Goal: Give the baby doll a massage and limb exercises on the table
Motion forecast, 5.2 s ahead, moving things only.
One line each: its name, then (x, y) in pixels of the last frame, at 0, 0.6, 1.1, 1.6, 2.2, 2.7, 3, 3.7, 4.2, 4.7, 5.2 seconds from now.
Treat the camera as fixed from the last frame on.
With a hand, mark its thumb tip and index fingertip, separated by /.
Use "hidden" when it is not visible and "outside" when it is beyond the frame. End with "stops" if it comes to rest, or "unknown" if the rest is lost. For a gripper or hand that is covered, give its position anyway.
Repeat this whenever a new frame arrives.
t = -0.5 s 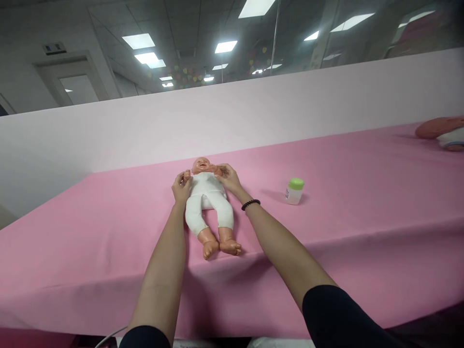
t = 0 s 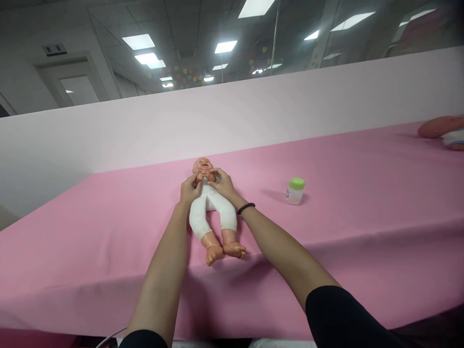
right hand: (210, 182)/(209, 173) (211, 181)/(207, 173) (212, 180)/(206, 168) (212, 182)/(207, 169) (212, 182)/(205, 170) (214, 182)/(204, 171) (214, 180)/(207, 169) (214, 179)/(207, 167) (214, 179)/(207, 168) (213, 184)/(201, 176) (212, 183)/(200, 177)

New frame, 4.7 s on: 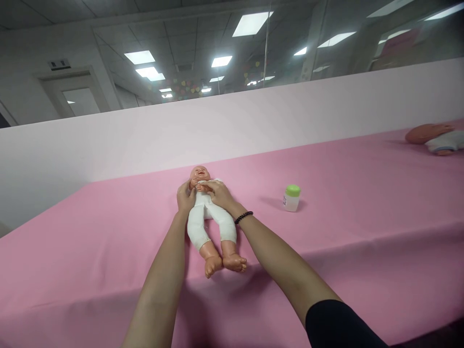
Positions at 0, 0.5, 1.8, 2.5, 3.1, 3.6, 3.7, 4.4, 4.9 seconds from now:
left hand: (194, 188)/(192, 179) (195, 189)/(195, 179) (195, 188)/(196, 178) (195, 190)/(198, 179) (195, 188)/(195, 178) (195, 187)/(195, 178) (195, 188)/(195, 178) (199, 190)/(202, 181) (199, 190)/(202, 181)
right hand: (210, 192)/(199, 184) (209, 191)/(197, 185) (213, 186)/(208, 176) (211, 186)/(206, 178) (213, 188)/(205, 184) (212, 188)/(206, 183) (212, 188)/(206, 181) (213, 185)/(209, 176) (213, 184)/(212, 176)

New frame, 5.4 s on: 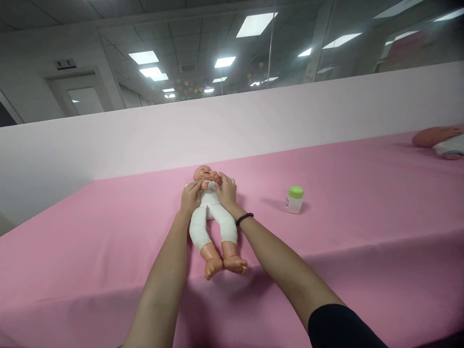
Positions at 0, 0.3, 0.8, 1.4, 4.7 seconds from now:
left hand: (201, 190)/(205, 180) (196, 187)/(195, 177) (195, 188)/(196, 178) (198, 191)/(203, 180) (162, 189)/(162, 198)
right hand: (217, 183)/(218, 174) (214, 189)/(209, 180) (213, 193)/(201, 187) (215, 186)/(210, 176) (246, 174)/(248, 182)

